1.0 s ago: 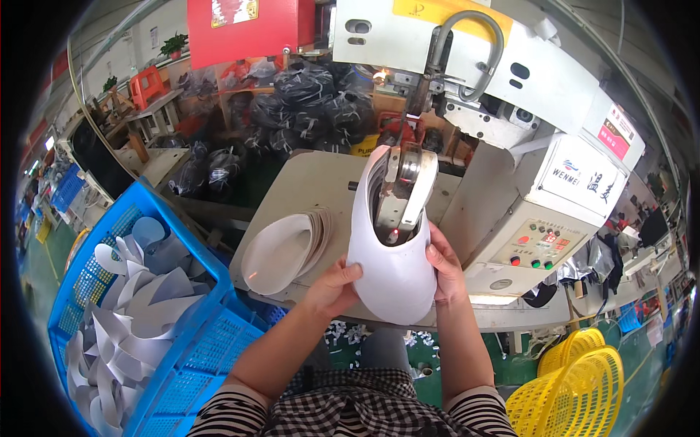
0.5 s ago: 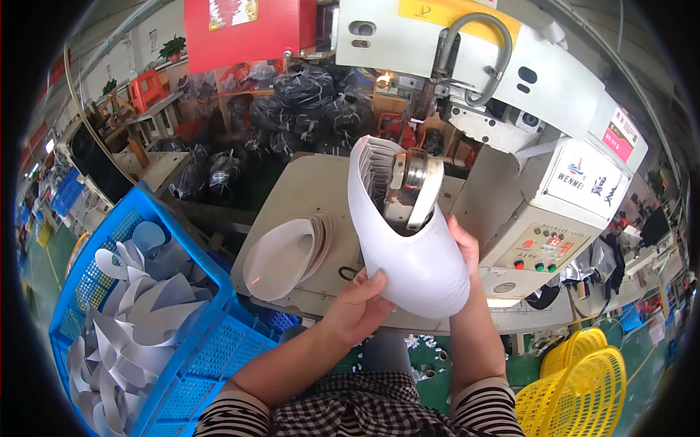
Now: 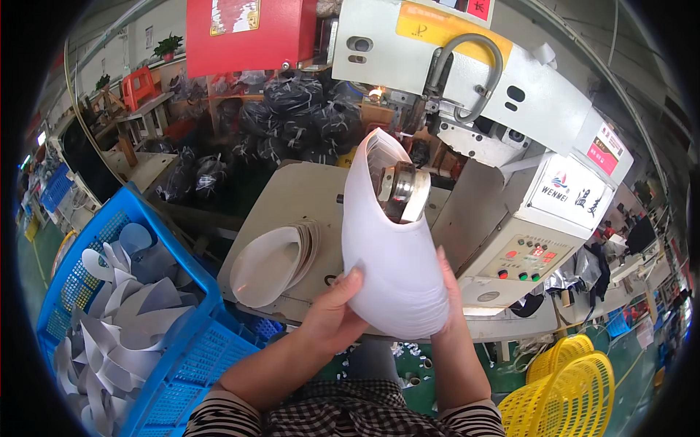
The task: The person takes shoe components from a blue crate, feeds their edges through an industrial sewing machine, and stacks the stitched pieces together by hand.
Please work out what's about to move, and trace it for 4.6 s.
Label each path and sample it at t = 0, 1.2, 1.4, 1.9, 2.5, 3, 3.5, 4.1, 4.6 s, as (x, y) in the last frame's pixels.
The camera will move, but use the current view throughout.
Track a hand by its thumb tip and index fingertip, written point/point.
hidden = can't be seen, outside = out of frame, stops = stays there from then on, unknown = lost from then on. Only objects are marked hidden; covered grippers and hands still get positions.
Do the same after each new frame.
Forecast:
thick stack of white shoe uppers: (392, 253) (234, 280) (225, 282) (257, 276) (262, 311) (258, 343) (294, 309) (296, 299) (286, 293)
small stack of white shoe uppers: (273, 263) (273, 263) (273, 263) (273, 263) (294, 257) (284, 276) (283, 218) hidden hidden
loose white shoe upper pieces: hidden hidden hidden hidden (239, 380) (239, 380) (239, 380) (239, 380) (239, 364)
left hand: (357, 270)/(386, 259) (266, 333)/(260, 289) (263, 307)/(262, 266) (311, 290)/(298, 275) (301, 239)/(288, 218) (279, 248)/(278, 225) (281, 222)/(274, 200) (286, 259)/(266, 249) (268, 358)/(254, 339)
right hand: (441, 250)/(410, 247) (310, 330)/(300, 317) (315, 329)/(305, 317) (304, 299)/(302, 282) (272, 336)/(281, 290) (272, 355)/(276, 319) (311, 298)/(326, 269) (307, 260)/(317, 239) (299, 274)/(306, 242)

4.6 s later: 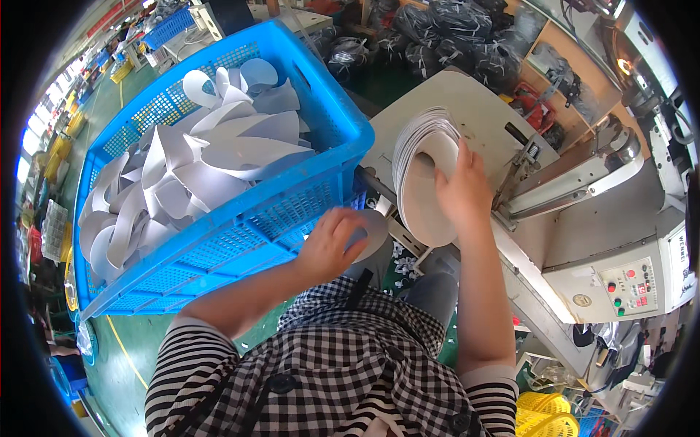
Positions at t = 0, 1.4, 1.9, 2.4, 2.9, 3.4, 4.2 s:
thick stack of white shoe uppers: (427, 184) (425, 185) (425, 185) (425, 185) (406, 225) (418, 182) (388, 185)
loose white shoe upper pieces: (366, 232) (337, 249) (289, 314) (285, 350) hidden hidden hidden
left hand: (364, 242)/(363, 214) (313, 242)/(323, 242) (312, 277)/(296, 242) (322, 293)/(311, 233) (438, 152)/(456, 143) (431, 136)/(446, 120) (412, 163)/(421, 118)
right hand: (445, 173)/(466, 146) (345, 260)/(346, 238) (373, 264)/(382, 230) (341, 309)/(378, 237) (493, 210)/(460, 194) (445, 217)/(459, 189) (424, 186)/(448, 176)

